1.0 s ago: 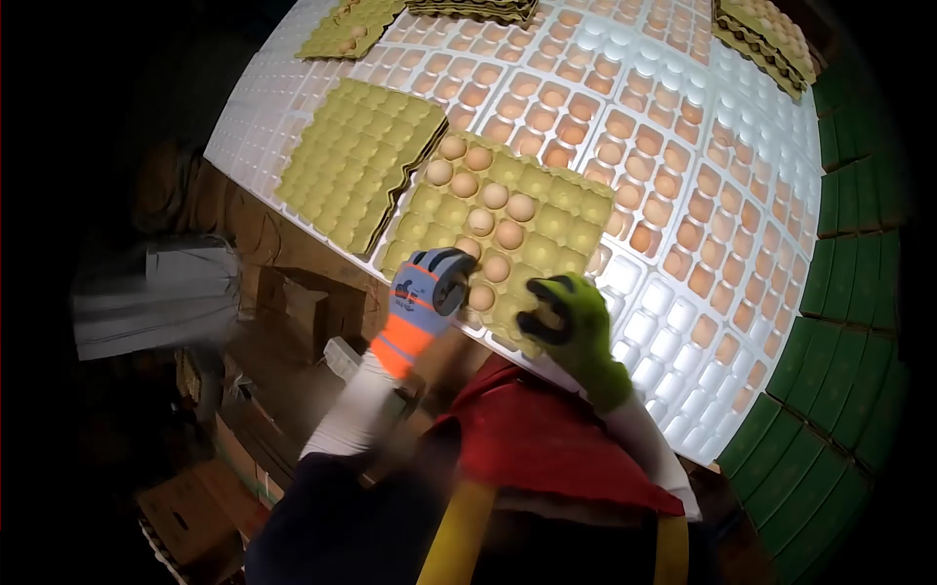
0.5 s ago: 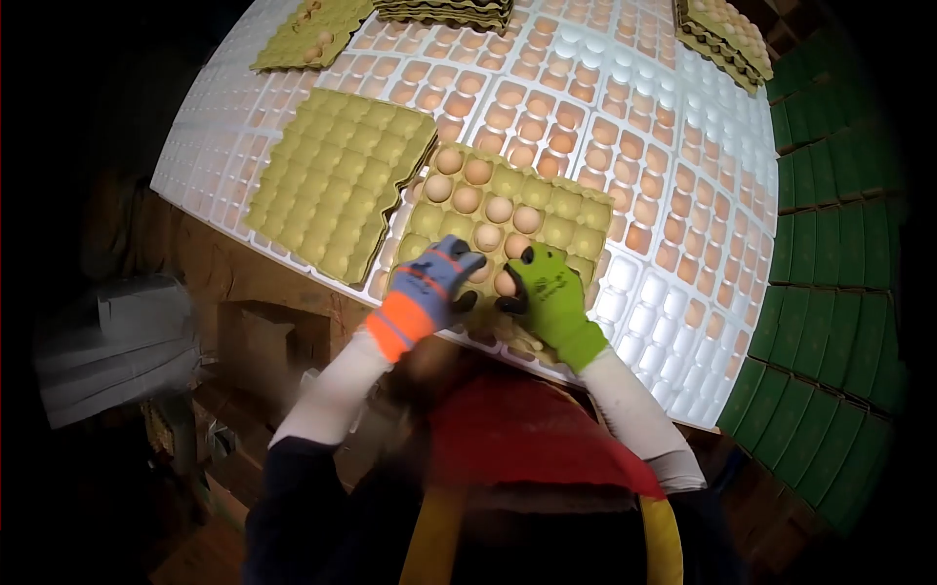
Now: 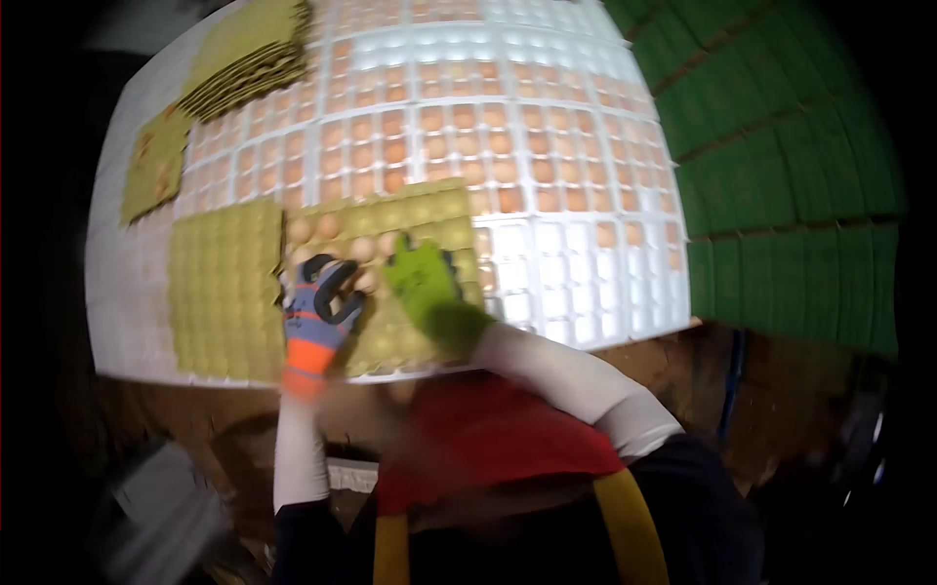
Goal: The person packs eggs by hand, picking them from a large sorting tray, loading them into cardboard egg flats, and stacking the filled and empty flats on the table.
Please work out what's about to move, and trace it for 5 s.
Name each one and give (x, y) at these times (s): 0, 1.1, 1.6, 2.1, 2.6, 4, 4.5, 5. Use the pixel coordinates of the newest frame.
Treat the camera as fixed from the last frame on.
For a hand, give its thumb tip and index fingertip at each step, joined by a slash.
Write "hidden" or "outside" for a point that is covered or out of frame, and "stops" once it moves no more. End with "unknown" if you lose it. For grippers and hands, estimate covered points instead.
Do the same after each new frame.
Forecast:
pale brown egg: (363, 249) (363, 249) (363, 249) (365, 249) (272, 290) hidden hidden hidden
brown egg: (388, 244) (388, 244) (388, 244) (388, 244) (367, 241) hidden hidden hidden
brown egg: (328, 227) (328, 227) (328, 227) (328, 227) (328, 227) (567, 229) hidden hidden
left hand: (357, 295)/(352, 263) (656, 222)/(660, 204) (672, 321)/(685, 305) (377, 273)/(361, 241) (287, 294)/(272, 266) (514, 249)/(517, 228) (546, 298)/(542, 273) (317, 334)/(287, 317)
right hand: (402, 278)/(391, 259) (688, 270)/(687, 257) (726, 288)/(716, 277) (498, 273)/(493, 242) (347, 266)/(343, 227) (562, 236)/(562, 209) (565, 250)/(561, 229) (465, 281)/(472, 248)

